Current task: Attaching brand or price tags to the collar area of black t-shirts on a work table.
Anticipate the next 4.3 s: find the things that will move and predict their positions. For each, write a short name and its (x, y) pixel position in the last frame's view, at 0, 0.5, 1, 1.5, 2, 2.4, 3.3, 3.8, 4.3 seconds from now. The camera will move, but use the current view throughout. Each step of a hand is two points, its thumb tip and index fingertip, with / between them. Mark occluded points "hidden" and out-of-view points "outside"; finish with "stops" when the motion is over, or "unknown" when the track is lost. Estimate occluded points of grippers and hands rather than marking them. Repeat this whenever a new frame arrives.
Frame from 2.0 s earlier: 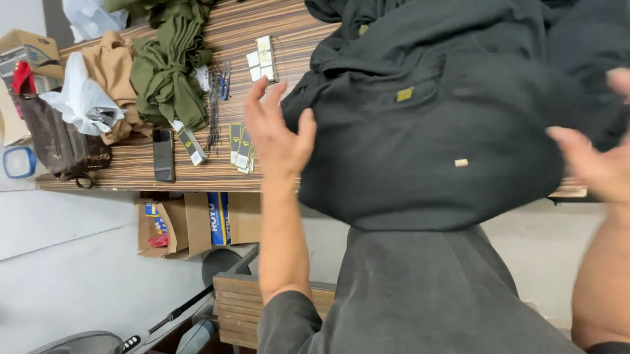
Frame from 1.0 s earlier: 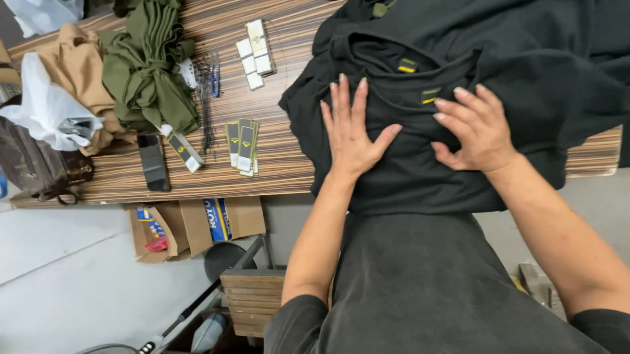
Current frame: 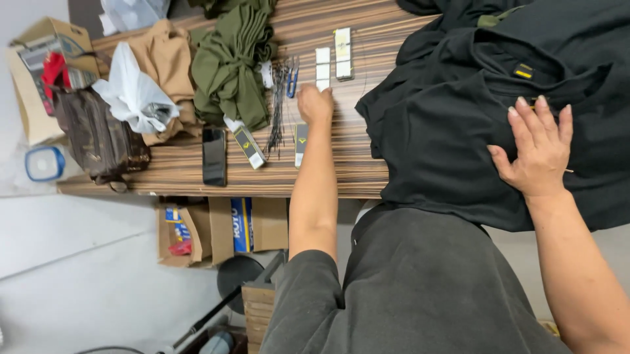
white paneled hang tag: (323, 69) (297, 65) (410, 161) (422, 144) (422, 135) (416, 133) hidden hidden hidden
black and yellow barcode hang tag: (301, 144) (301, 144) (301, 144) (308, 144) (308, 147) (350, 141) (420, 133) stops
left hand: (329, 88)/(311, 90) (311, 85)/(309, 92) (362, 150)/(359, 147) (311, 149)/(297, 154) (303, 148)/(299, 157) (343, 144)/(343, 143) (416, 139)/(410, 142) (369, 89)/(362, 92) (357, 88)/(354, 89)
right hand: (491, 147)/(510, 111) (490, 143)/(510, 111) (424, 163)/(423, 161) (431, 142)/(430, 136) (425, 136)/(427, 131) (418, 135)/(423, 128) (424, 136)/(422, 124) stops

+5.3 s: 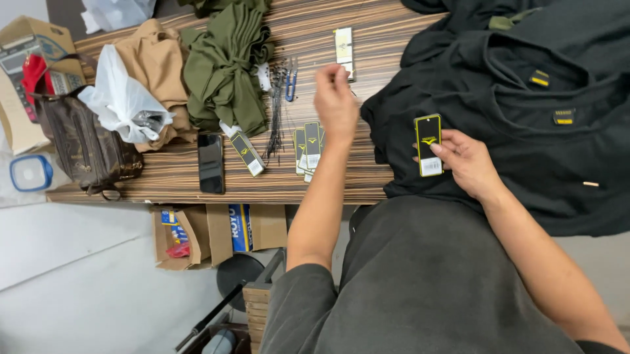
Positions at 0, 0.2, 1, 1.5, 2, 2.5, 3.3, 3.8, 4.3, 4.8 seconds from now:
black and yellow barcode hang tag: (429, 145) (433, 149) (515, 171) (546, 179) (545, 178) (543, 179) (547, 177) (544, 174) stops
thin black tag string: (351, 90) (374, 100) (474, 143) (533, 163) (542, 165) (542, 168) (551, 167) (552, 167) (552, 162) (552, 161)
left hand: (343, 73)/(339, 70) (373, 91)/(366, 89) (474, 148)/(474, 145) (535, 176)/(532, 180) (547, 178)/(546, 184) (544, 183)/(545, 190) (554, 187)/(556, 192) (555, 185)/(559, 192) (554, 178)/(556, 185) (554, 178)/(557, 186)
right hand: (432, 147)/(426, 135) (438, 150)/(432, 139) (521, 172)/(512, 159) (549, 180)/(544, 164) (551, 181)/(546, 167) (552, 180)/(548, 169) (555, 178)/(550, 170) (555, 175)/(553, 166) stops

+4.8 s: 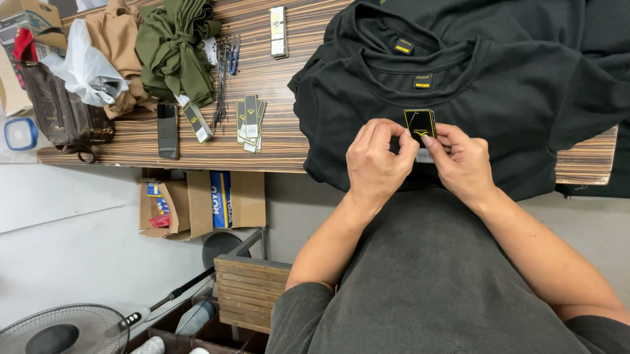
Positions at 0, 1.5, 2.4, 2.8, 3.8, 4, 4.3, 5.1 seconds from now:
black and yellow barcode hang tag: (421, 136) (423, 132) (420, 134) (418, 136) (419, 141) (419, 146) (418, 147) (415, 156)
left hand: (399, 133)/(399, 139) (409, 117)/(401, 116) (402, 122)/(405, 126) (401, 122)/(403, 126) (407, 129)/(397, 125) (411, 138)/(400, 133) (412, 139)/(402, 136) (418, 139)/(404, 123)
right hand: (428, 137)/(425, 128) (427, 133)/(430, 115) (423, 136)/(431, 123) (422, 138)/(430, 126) (437, 127)/(433, 124) (434, 127)/(431, 124) (432, 129)/(427, 129) (432, 146)/(423, 138)

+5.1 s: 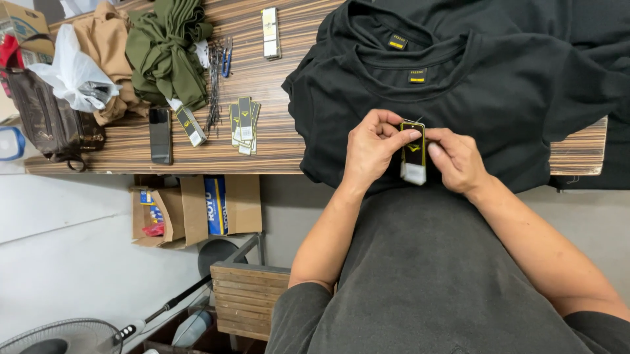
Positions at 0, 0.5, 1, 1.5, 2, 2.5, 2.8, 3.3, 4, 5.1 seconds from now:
black and yellow barcode hang tag: (413, 152) (418, 151) (420, 131) (417, 136) (411, 124) (412, 125) (420, 127) (423, 127) (428, 127) (428, 137)
thin black tag string: (414, 122) hidden hidden hidden hidden (430, 94) (428, 89) (421, 89) (404, 88) (413, 79)
left hand: (416, 135)/(402, 121) (419, 132)/(408, 127) (407, 123)/(407, 110) (344, 93)/(341, 93) (406, 128)/(399, 128) (407, 123)/(400, 122) (392, 110)/(384, 113) (398, 91)/(380, 75) (368, 78)/(360, 65) (395, 81)/(391, 71)
right hand: (430, 143)/(420, 135) (422, 122)/(417, 115) (437, 94)/(426, 97) (432, 102)/(426, 98) (429, 90)/(422, 92) (466, 60)/(456, 61) (463, 53)/(453, 55) (456, 64)/(452, 67) (455, 68)/(445, 72) (428, 85)/(430, 87)

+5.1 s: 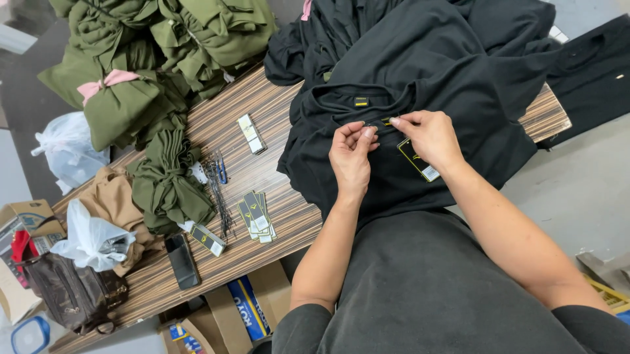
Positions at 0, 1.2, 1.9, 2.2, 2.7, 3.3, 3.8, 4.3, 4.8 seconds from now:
thin black tag string: (382, 122) (389, 124) (391, 128) (389, 128) (391, 132) hidden hidden hidden hidden
left hand: (370, 130)/(362, 124) (381, 126)/(375, 124) (382, 131)/(378, 128) (382, 131)/(379, 128) (385, 133)/(375, 128) (383, 134)/(376, 126) (393, 130)/(384, 117) (387, 147)/(378, 141) (377, 136)/(379, 132)

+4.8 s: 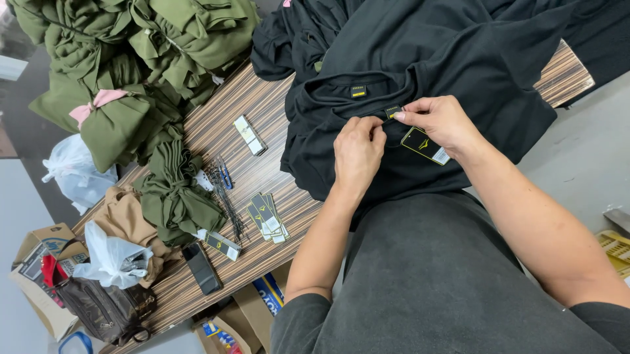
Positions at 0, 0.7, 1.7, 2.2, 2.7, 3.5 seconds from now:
left hand: (376, 127)/(378, 122) (388, 107)/(386, 105) (392, 105)/(394, 97) (393, 105)/(387, 101) (393, 104)/(389, 100) (406, 99)/(401, 102)

